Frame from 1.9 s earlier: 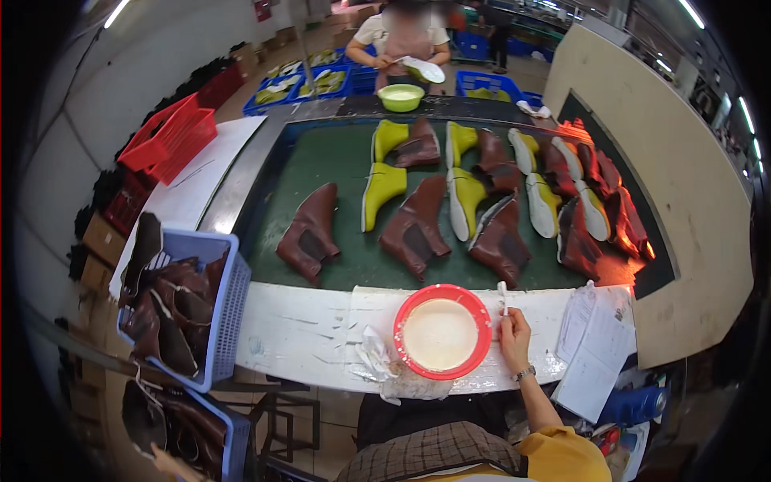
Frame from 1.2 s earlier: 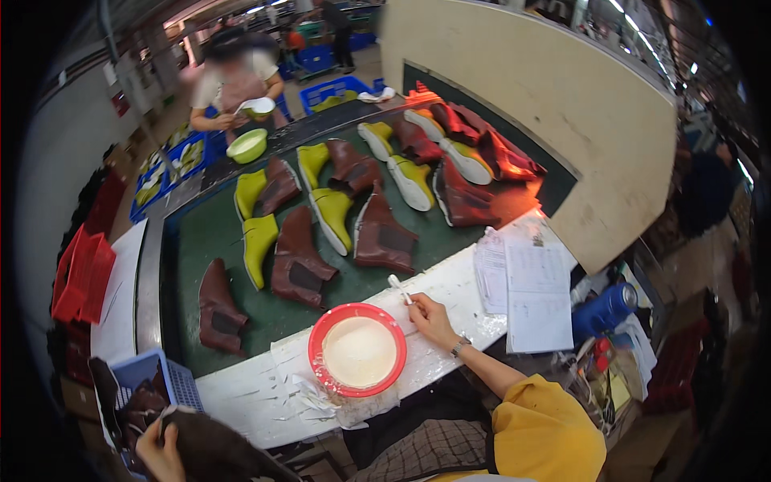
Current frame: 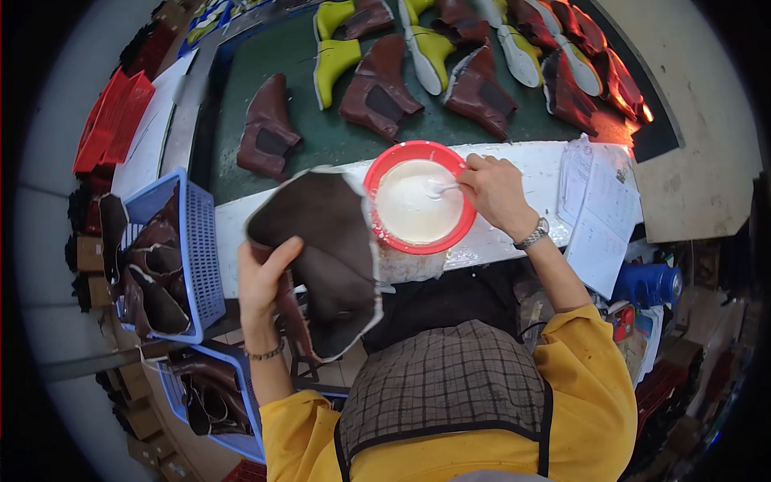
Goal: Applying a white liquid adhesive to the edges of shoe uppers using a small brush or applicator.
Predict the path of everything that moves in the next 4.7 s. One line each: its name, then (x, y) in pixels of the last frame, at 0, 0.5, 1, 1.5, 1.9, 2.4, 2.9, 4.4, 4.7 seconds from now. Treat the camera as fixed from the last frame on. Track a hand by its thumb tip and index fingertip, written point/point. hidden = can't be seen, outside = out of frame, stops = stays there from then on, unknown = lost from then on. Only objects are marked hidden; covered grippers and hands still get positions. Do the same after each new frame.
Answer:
small white glue brush: (448, 188) (430, 164) (422, 159) (445, 184) (459, 181) (445, 182) (424, 145) (432, 190) (397, 181)
brown leather boot upper: (319, 259) (350, 256) (338, 243) (294, 214) (302, 216) (291, 198) (343, 202) (309, 240) (352, 262)
left hand: (294, 241)/(287, 216) (320, 226)/(322, 198) (310, 215)/(308, 184) (277, 194)/(264, 178) (333, 274)/(272, 218) (295, 258)/(269, 228) (341, 271)/(297, 259) (241, 274)/(255, 254) (267, 264)/(292, 248)
right hand: (464, 181)/(465, 175) (454, 173)/(453, 159) (446, 169)/(446, 156) (462, 189)/(463, 181) (476, 186)/(475, 179) (461, 191)/(460, 181) (443, 156)/(443, 145) (449, 187)/(446, 176) (419, 176)/(416, 165)

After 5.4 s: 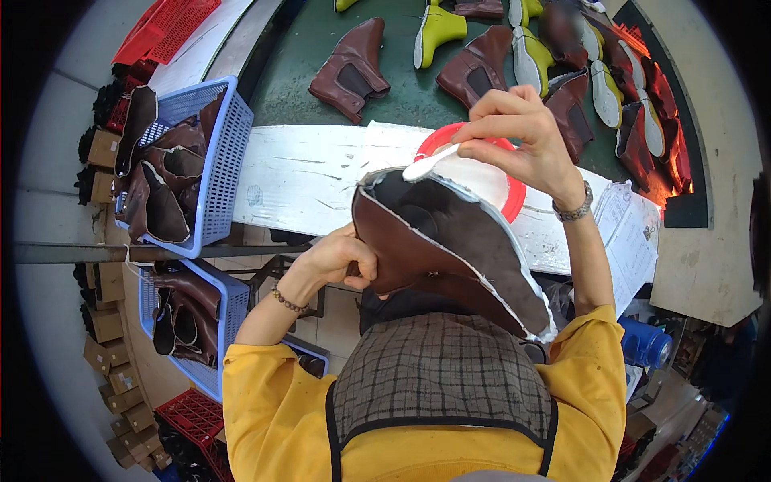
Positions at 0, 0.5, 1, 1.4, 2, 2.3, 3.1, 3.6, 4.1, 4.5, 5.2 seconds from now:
small white glue brush: (436, 158) (467, 104) (553, 165) (567, 176) (551, 171) (556, 155) (509, 173) (485, 169) (494, 188) (515, 184) (501, 160)
brown leather boot upper: (443, 253) (425, 226) (365, 12) (401, 2) stops
brown leather boot upper: (137, 124) (137, 124) (137, 124) (137, 124) (115, 76) (260, 102) (340, 195) (384, 208) (338, 163) (341, 170) (409, 169)
left hand: (362, 272)/(394, 264) (345, 265)/(381, 249) (352, 41)/(342, 17) outside (106, 132)/(97, 134) (206, 156)/(209, 127) (332, 172)/(334, 157) (385, 181)/(385, 174) (351, 149)/(317, 113) (339, 233)/(325, 168) (383, 236)/(387, 197)
right hand: (470, 154)/(467, 138) (491, 114)/(487, 99) (545, 179)/(538, 181) (556, 184)/(550, 182) (543, 185)/(539, 181) (553, 174)/(543, 169) (522, 188)/(523, 177) (502, 183)/(504, 169) (512, 189)/(513, 183) (531, 193)/(533, 188) (514, 172)/(517, 165)

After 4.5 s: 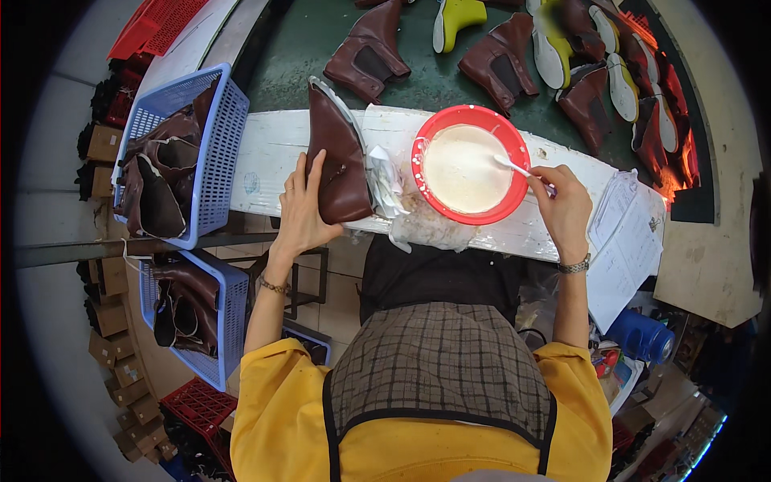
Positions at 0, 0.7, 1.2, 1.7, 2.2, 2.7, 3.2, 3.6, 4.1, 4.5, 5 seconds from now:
small white glue brush: (518, 169) (503, 144) (483, 179) (481, 175) (479, 151) (490, 149) (479, 136) (478, 132) (449, 139) (403, 140) (556, 139)
brown leather boot upper: (339, 154) (410, 152) (404, 107) (398, 96) (380, 182) (378, 184) (397, 202) (411, 208) (422, 226) (431, 236) (293, 67)
left hand: (336, 219)/(321, 153) (380, 222)/(382, 183) (391, 161)/(365, 104) (370, 150)/(355, 112) (305, 209)/(316, 196) (284, 192)/(299, 176) (311, 207)/(308, 204) (328, 236)/(344, 223) (346, 253)/(378, 223) (355, 258)/(388, 232) (290, 107)/(309, 92)
right hand: (535, 179)/(537, 174) (517, 157)/(520, 149) (503, 190)/(509, 173) (506, 190)/(508, 182) (507, 158)/(511, 142) (511, 162)/(515, 147) (498, 146)/(501, 131) (503, 140)/(503, 122) (483, 136)/(480, 120) (437, 134)/(435, 119) (558, 154)/(550, 156)

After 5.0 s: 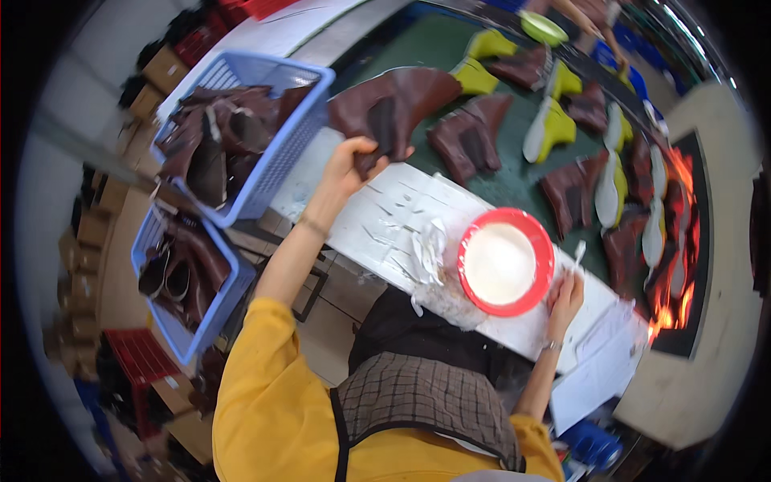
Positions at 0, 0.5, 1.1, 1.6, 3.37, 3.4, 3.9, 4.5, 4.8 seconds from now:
small white glue brush: (577, 258) (581, 259) (578, 255) (576, 257) (507, 274) (506, 273) (537, 273) (544, 280) (543, 273)
brown leather boot upper: (388, 108) (388, 92) stops
brown leather boot upper: (154, 272) (154, 272) (140, 266) (255, 254) (440, 237) (433, 238) (369, 210) (369, 192) (414, 190)
left hand: (370, 144)/(390, 138) (246, 192)/(254, 177) (110, 272)/(105, 264) (244, 170)/(256, 151) (426, 218)/(427, 202) (424, 216)/(424, 200) (400, 252)/(360, 185) (363, 229)/(358, 186) (395, 243)/(382, 203)
right hand: (574, 272)/(567, 270) (576, 272)/(569, 272) (574, 266)/(566, 266) (570, 271)/(563, 267) (519, 279)/(525, 270) (521, 279)/(526, 271) (545, 274)/(553, 270) (557, 284)/(563, 272) (554, 295)/(558, 289)

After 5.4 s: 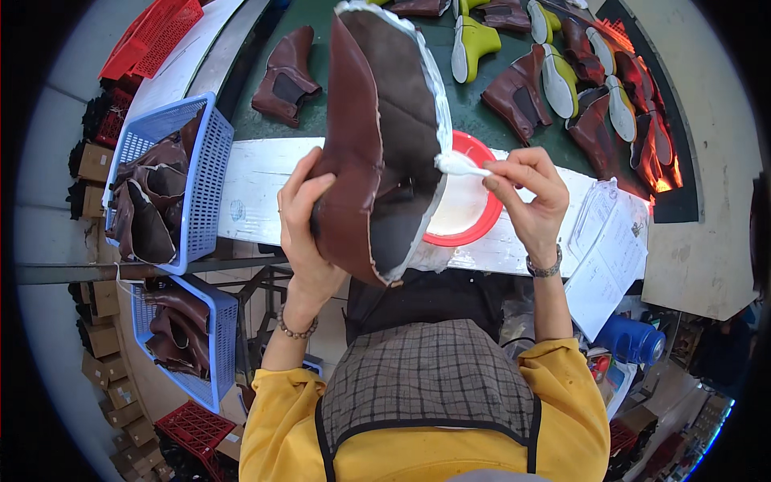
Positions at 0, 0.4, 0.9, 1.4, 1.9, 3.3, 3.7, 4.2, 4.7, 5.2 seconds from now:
small white glue brush: (470, 169) (439, 225) (474, 190) (461, 188) (468, 187) (398, 184) (513, 149) (489, 206) (489, 192) (490, 185)
brown leather boot upper: (383, 145) (374, 131) (330, 182) (333, 219) (336, 225) (423, 272) (330, 169) (312, 4) (326, 15) (326, 15)
left hand: (369, 213)/(329, 175) (369, 171)/(324, 143) (284, 238)/(282, 225) (278, 238)/(281, 210) (278, 247)/(283, 212) (347, 300)/(370, 290) (298, 225)/(319, 196) (301, 19)/outside (315, 60)/(321, 29) (284, 157)/(280, 145)
right hand: (486, 181)/(492, 163) (464, 228)/(468, 210) (492, 190)/(494, 184) (479, 192)/(480, 180) (484, 194)/(486, 183) (430, 179)/(425, 162) (523, 152)/(519, 154) (508, 199)/(502, 206) (507, 190)/(502, 191) (515, 181)/(512, 178)

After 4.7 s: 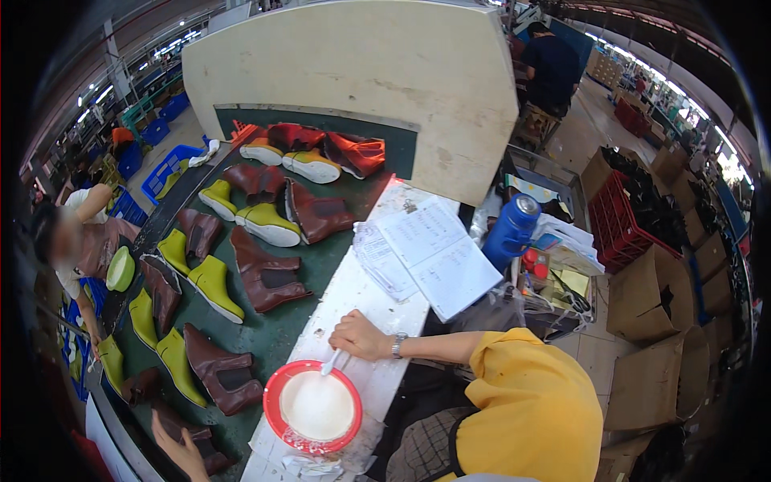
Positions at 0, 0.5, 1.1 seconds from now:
left hand: (181, 431)/(157, 413) outside outside

